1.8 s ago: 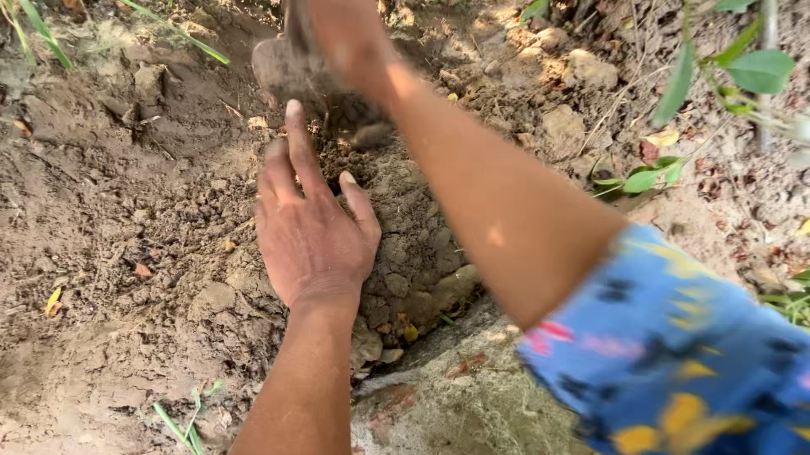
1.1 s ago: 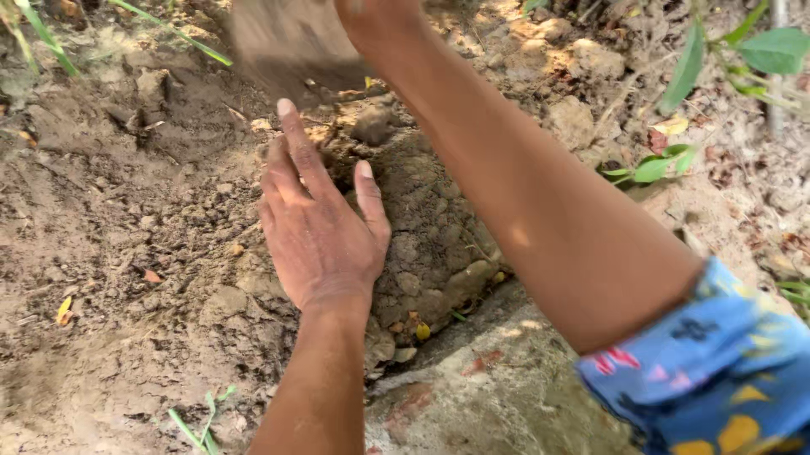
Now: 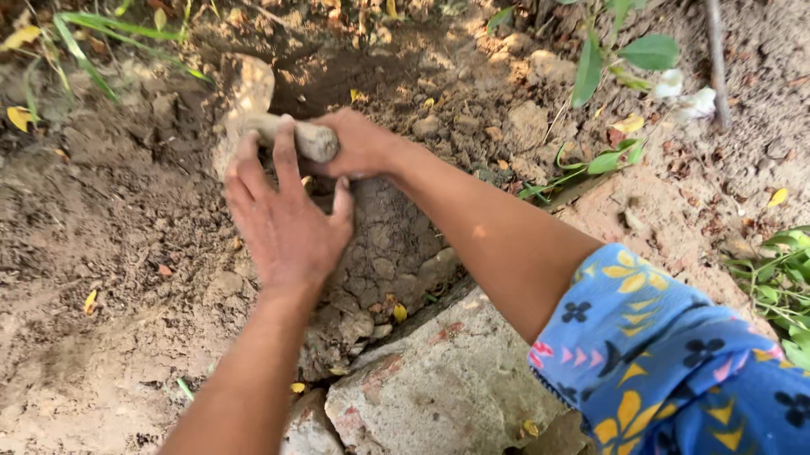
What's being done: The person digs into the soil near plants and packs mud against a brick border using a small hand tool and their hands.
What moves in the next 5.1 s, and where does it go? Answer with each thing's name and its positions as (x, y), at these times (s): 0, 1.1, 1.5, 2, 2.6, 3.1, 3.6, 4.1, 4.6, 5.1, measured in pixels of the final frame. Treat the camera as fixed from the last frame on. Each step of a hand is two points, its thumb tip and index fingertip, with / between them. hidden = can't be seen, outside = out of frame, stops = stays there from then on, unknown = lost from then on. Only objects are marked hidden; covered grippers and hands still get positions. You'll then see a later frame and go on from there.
small muddy hand hoe with wooden handle: (251, 120) (160, 202) stops
left hand: (338, 192)/(283, 128) (253, 210)/(197, 181) (265, 215)/(199, 187) (263, 222)/(212, 201) (274, 206)/(225, 179) (349, 197)/(316, 159) (351, 188)/(321, 152) (360, 188)/(327, 162) stops
right hand: (305, 170)/(287, 133) (273, 186)/(266, 134) (258, 203)/(243, 173) (391, 125)/(399, 106) (405, 142)/(401, 102) (406, 109)/(417, 86) (350, 105)/(377, 81) (293, 168)/(272, 144) (429, 90)/(426, 91) (434, 100)/(421, 67)

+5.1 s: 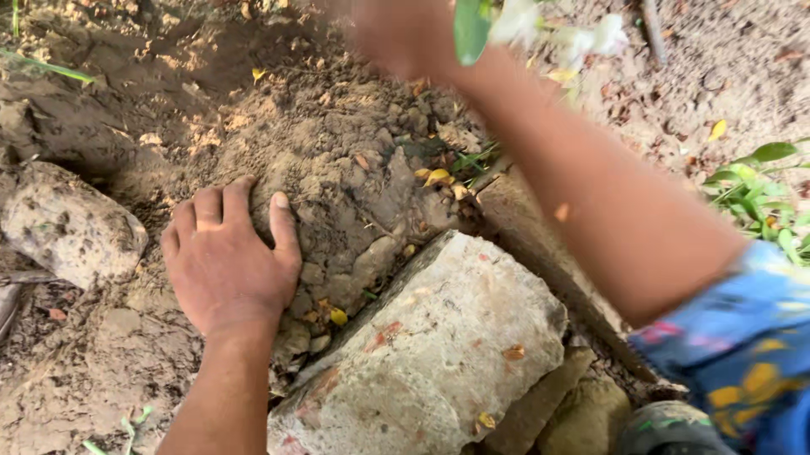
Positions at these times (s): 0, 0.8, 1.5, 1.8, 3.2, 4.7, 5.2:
right hand: (357, 80)/(335, 42) (302, 135)/(311, 107) (273, 131)/(281, 100) (232, 157)/(209, 133) (340, 55)/(360, 49) (270, 94)/(297, 66) (242, 157)/(250, 114)

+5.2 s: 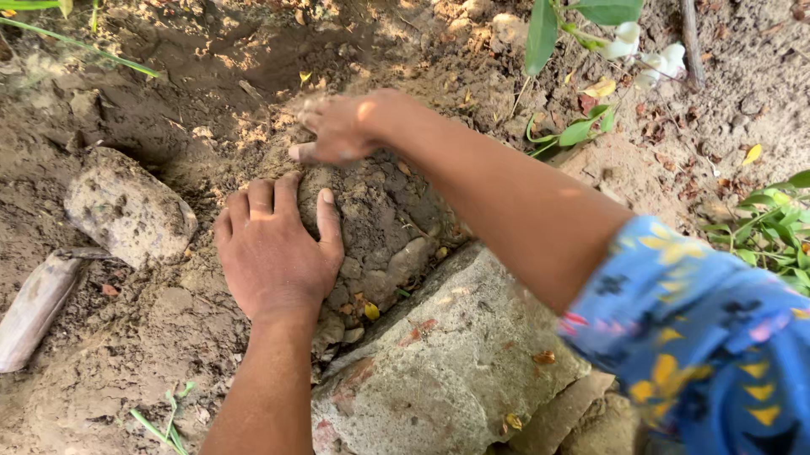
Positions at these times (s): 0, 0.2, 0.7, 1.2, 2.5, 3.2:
left hand: (321, 194)/(283, 175) (320, 191)/(281, 173) (320, 196)/(283, 179) (240, 231)/(195, 205) (157, 305)/(88, 272) (165, 310)/(66, 274)
right hand: (288, 151)/(297, 111) (297, 153)/(310, 123) (309, 145)/(336, 110) (244, 112)/(272, 76) (130, 260)/(161, 205) (66, 196)/(89, 118)

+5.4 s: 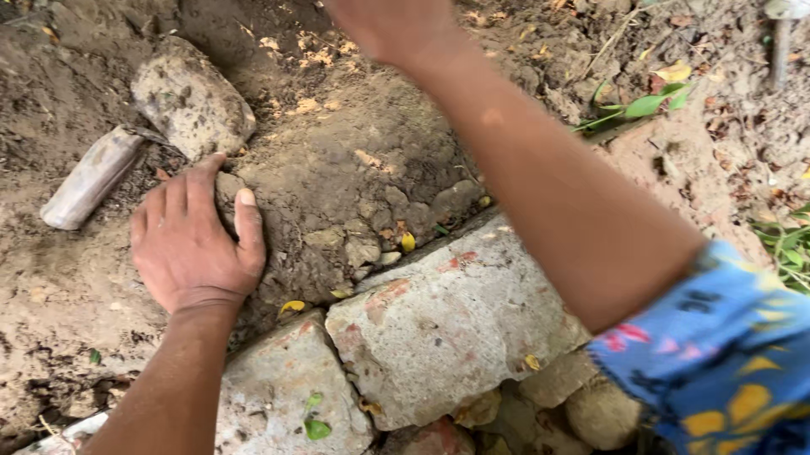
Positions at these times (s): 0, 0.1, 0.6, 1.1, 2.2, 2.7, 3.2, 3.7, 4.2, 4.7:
small muddy hand hoe with wooden handle: (168, 120) (168, 120) (168, 120) (168, 120) (168, 120) (168, 120) (168, 120) (183, 116) (177, 54) (112, 10)
left hand: (242, 191)/(214, 160) (245, 191)/(215, 160) (247, 194)/(218, 162) (248, 191)/(218, 165) (245, 190)/(212, 163) (242, 188)/(212, 158) (167, 191)/(126, 153) (169, 227)/(111, 216) (147, 225)/(119, 219) (139, 226)/(116, 224)

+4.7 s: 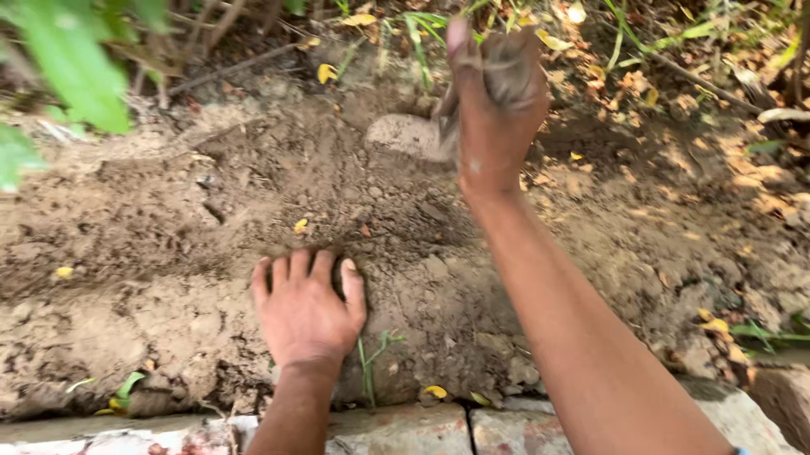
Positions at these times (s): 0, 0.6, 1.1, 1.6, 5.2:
small muddy hand hoe with wooden handle: (433, 133) (378, 148) (415, 169) (377, 180) hidden
left hand: (347, 262)/(324, 251) (352, 258)/(336, 249) (349, 271)/(334, 275) (406, 253)/(381, 225) (528, 220)/(492, 202)
right hand: (450, 64)/(466, 64) (409, 93)/(408, 128) (415, 101)/(424, 96) (404, 115)/(402, 131) unknown

